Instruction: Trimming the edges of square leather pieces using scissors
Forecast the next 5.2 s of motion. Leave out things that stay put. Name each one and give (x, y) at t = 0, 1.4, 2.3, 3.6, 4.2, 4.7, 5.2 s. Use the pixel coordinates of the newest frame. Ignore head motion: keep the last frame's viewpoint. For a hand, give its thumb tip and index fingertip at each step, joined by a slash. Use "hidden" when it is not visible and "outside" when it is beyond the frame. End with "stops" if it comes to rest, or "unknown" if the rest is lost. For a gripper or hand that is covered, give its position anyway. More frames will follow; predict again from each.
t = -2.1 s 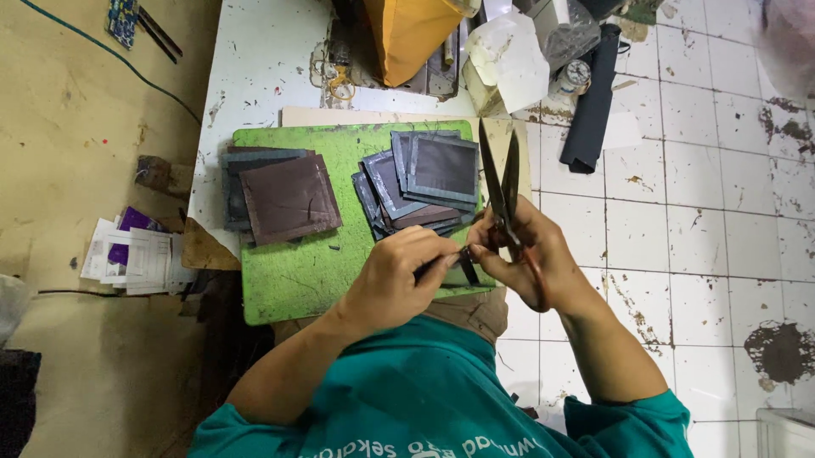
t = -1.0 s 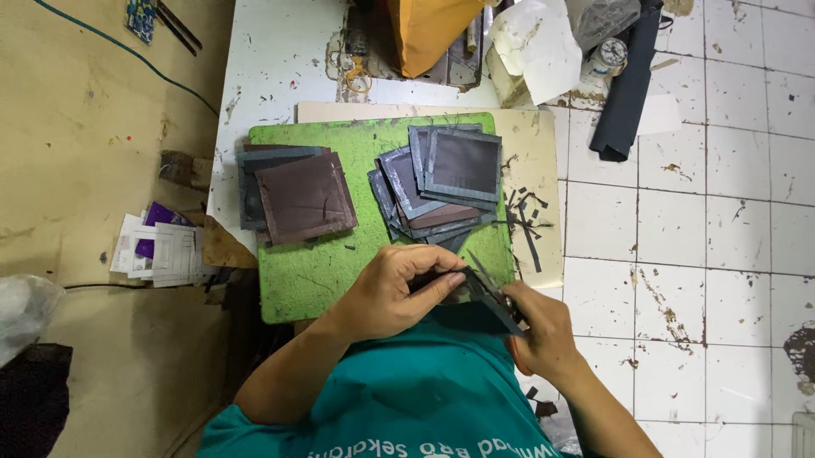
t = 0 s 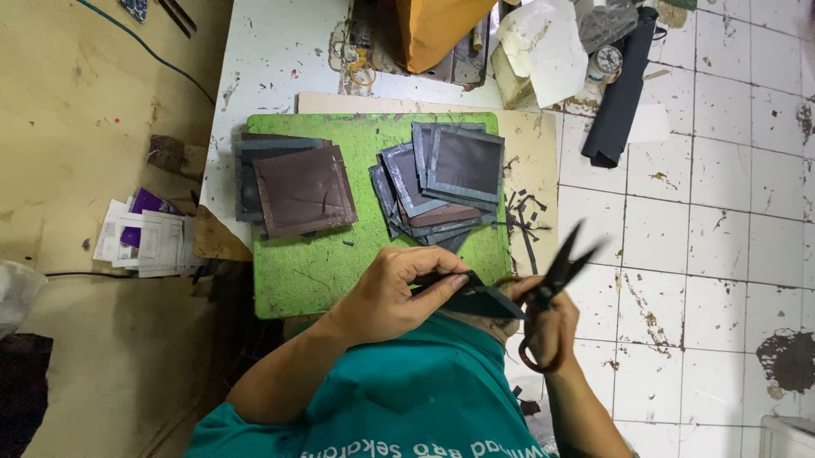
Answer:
large scissors with brown handles: (544, 295) (526, 284) (464, 253) (475, 249) (534, 293) (552, 276) (541, 204)
black leather square with grey border: (474, 298) (464, 292) (401, 281) (296, 179) stops
black leather square with grey border: (465, 163) (465, 163) (465, 163) (465, 163) (465, 163) (471, 160) (457, 221)
left hand: (463, 273)/(471, 274) (462, 273)/(466, 270) (384, 307)/(379, 288) (365, 233)/(347, 177) (467, 156)/(426, 124) (453, 155)/(436, 145) (402, 215)/(413, 226)
right hand: (529, 285)/(512, 285) (479, 289)/(491, 272) (428, 270)/(436, 243) (475, 259)/(446, 257) (555, 299)/(502, 300) (549, 287)/(520, 278) (495, 213)/(514, 202)

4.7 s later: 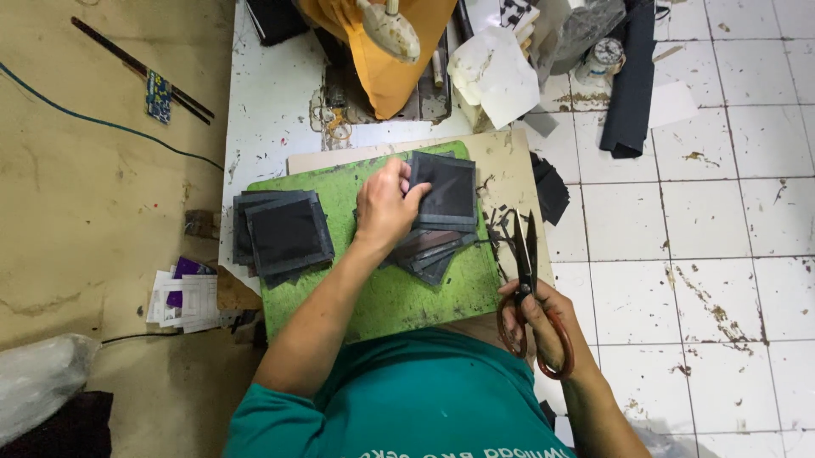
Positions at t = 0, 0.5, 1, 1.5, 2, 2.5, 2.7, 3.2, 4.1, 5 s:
large scissors with brown handles: (527, 288) (501, 222) (493, 216) (427, 274) (423, 281) (441, 278) (445, 278) (437, 335) (432, 323) (490, 265)
black leather square with grey border: (442, 190) (428, 249) (425, 239) (416, 234) (418, 233) (419, 233) (421, 234) (416, 233) (426, 232) (445, 258)
left hand: (427, 187)/(409, 182) (378, 251)/(391, 259) (392, 283)/(397, 275) (407, 282)/(411, 272) (411, 277)/(414, 274) (416, 279)/(419, 279) (414, 273)/(421, 278) (398, 269)/(402, 270) (404, 270)/(413, 278) (444, 311)/(440, 307)
right hand: (523, 299)/(500, 294) (460, 237)/(478, 224) (454, 227)/(475, 214) (405, 276)/(413, 263) (413, 279)/(417, 272) (421, 271)/(423, 263) (424, 268)/(430, 261) (452, 328)/(426, 359) (447, 318)/(421, 343) (456, 279)/(457, 266)

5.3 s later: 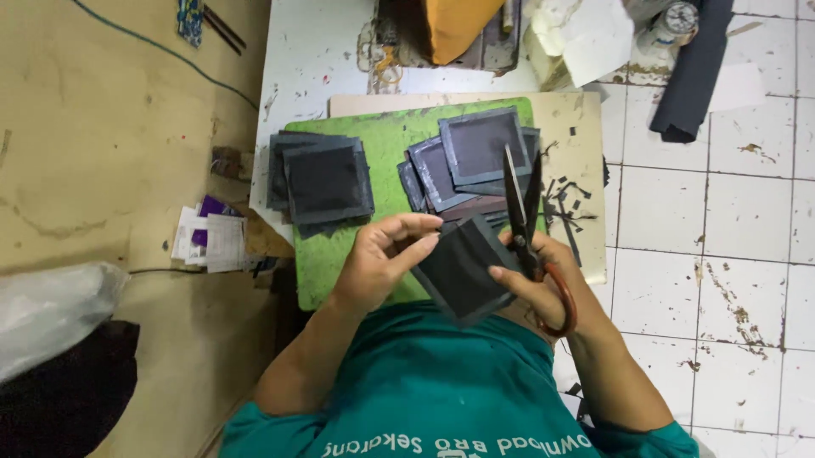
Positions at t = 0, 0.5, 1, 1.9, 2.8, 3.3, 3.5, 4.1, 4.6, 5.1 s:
large scissors with brown handles: (525, 246) (548, 202) (536, 213) (473, 244) (498, 238) (497, 242) (512, 250) (540, 323) (546, 337) (535, 336)
black leather square with grey border: (467, 270) (489, 251) (479, 228) (476, 218) (472, 221) (465, 227) (456, 200) (477, 232) stops
left hand: (438, 243)/(442, 221) (446, 241)/(450, 230) (439, 232)/(442, 222) (452, 244)/(457, 232) (453, 238)/(461, 237) (438, 225)/(447, 228) (406, 206)/(414, 205) (475, 291)/(460, 275) (493, 269)/(493, 264) (483, 271)/(484, 268)
right hand: (491, 273)/(496, 247) (503, 230)/(515, 203) (498, 201)/(519, 189) (461, 234)/(459, 232) (470, 235)/(479, 223) (463, 232)/(475, 220) (471, 259)/(481, 254) (558, 325)/(515, 336) (570, 334)/(525, 355) (559, 321)/(519, 359)

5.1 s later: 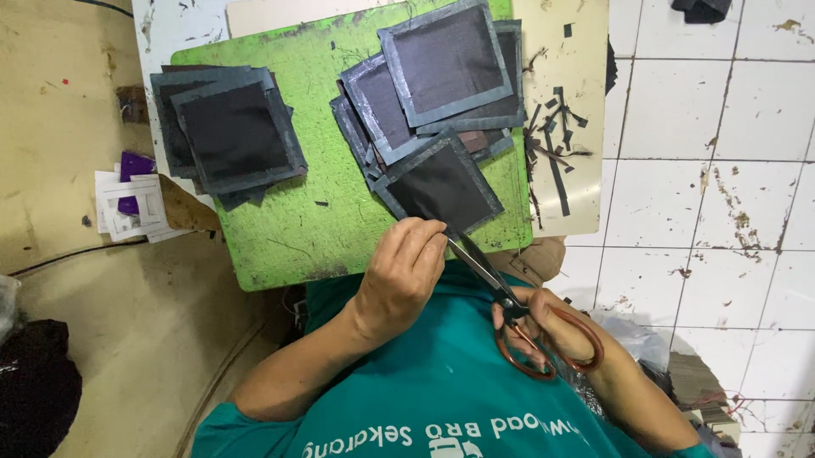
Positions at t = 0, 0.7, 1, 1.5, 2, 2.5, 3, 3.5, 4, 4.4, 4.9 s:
large scissors with brown handles: (509, 304) (516, 303) (512, 303) (515, 300) (530, 301) (570, 236) (534, 194) (455, 304) (464, 293) (461, 294) (449, 281)
black leather square with grey border: (438, 190) (438, 192) (438, 190) (438, 189) (439, 193) (481, 240) (449, 167) (447, 156) (453, 150) (454, 154) (454, 157)
left hand: (444, 239)/(445, 236) (448, 240)/(446, 231) (449, 235)/(445, 230) (449, 240)/(449, 230) (447, 235)/(451, 234) (449, 289)/(457, 278) (403, 214)/(412, 201) (396, 184)/(403, 173) stops
right hand: (537, 289)/(492, 326) (549, 293)/(504, 328) (543, 291)/(501, 329) (548, 290)/(500, 323) (576, 290)/(514, 315) (528, 259)/(535, 238) (477, 192)/(507, 188) (487, 324)/(441, 318) (497, 296)/(447, 311) (492, 302)/(444, 311) (467, 309)/(433, 305)

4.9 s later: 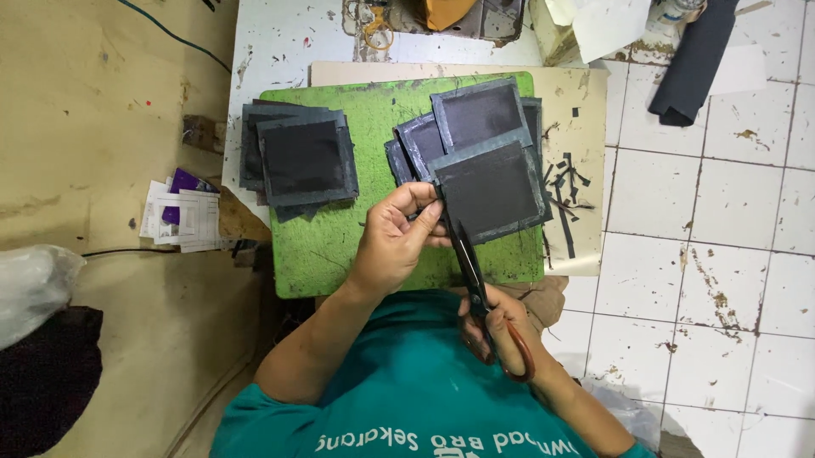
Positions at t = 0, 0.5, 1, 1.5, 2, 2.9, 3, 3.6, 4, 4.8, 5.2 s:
black leather square with grey border: (488, 188) (494, 187) (497, 203) (502, 211) (504, 214) (505, 219) (505, 220) (505, 222) (493, 217) (477, 217) (477, 218)
left hand: (441, 208)/(446, 200) (444, 210)/(449, 203) (448, 219)/(454, 213) (453, 229)/(459, 222) (455, 231)/(461, 223) (448, 212)/(455, 216) (448, 214)/(457, 216) (449, 217)/(460, 227) (441, 215)/(448, 221) (430, 212)/(437, 212) (433, 217)/(436, 217)
right hand: (494, 312)/(457, 316) (490, 315)/(460, 316) (495, 309)/(459, 313) (499, 310)/(460, 312) (503, 303)/(456, 312) (498, 307)/(457, 315) (501, 306)/(456, 315) (495, 298)/(454, 310) (503, 293)/(468, 310) (509, 281)/(454, 312) (505, 277)/(455, 303)

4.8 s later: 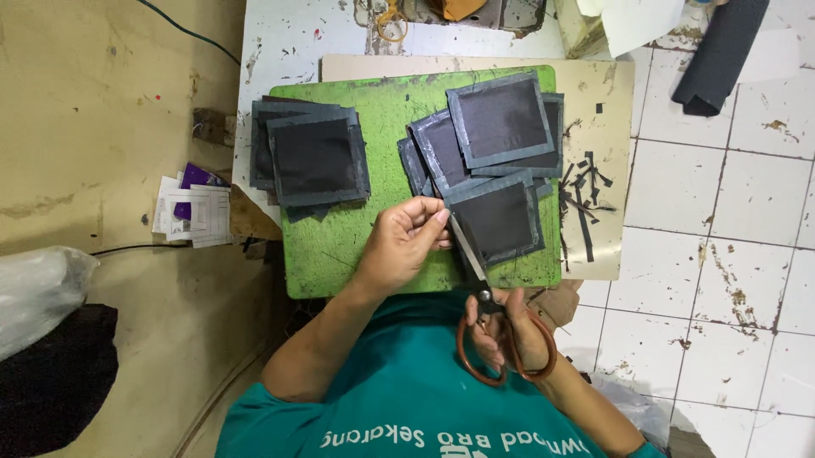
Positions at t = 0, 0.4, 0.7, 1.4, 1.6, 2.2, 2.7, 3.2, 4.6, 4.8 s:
large scissors with brown handles: (484, 295) (488, 284) (476, 295) (481, 289) (476, 294) (477, 297) (480, 292) (489, 291) (534, 254) (495, 285)
left hand: (445, 213)/(452, 213) (448, 219)/(451, 219) (448, 219)/(451, 221) (456, 217)/(458, 219) (456, 215)/(462, 214) (456, 217)/(464, 219) (456, 222)/(462, 220) (458, 219)/(466, 216) (460, 224)/(463, 211) (462, 217)/(465, 210)
right hand: (525, 285)/(467, 314) (522, 283)/(469, 308) (510, 291)/(458, 322) (514, 293)/(461, 314) (509, 297)/(457, 321) (511, 298)/(459, 323) (510, 296)/(460, 315) (526, 285)/(467, 308) (509, 264)/(506, 258) (524, 283)/(471, 293)

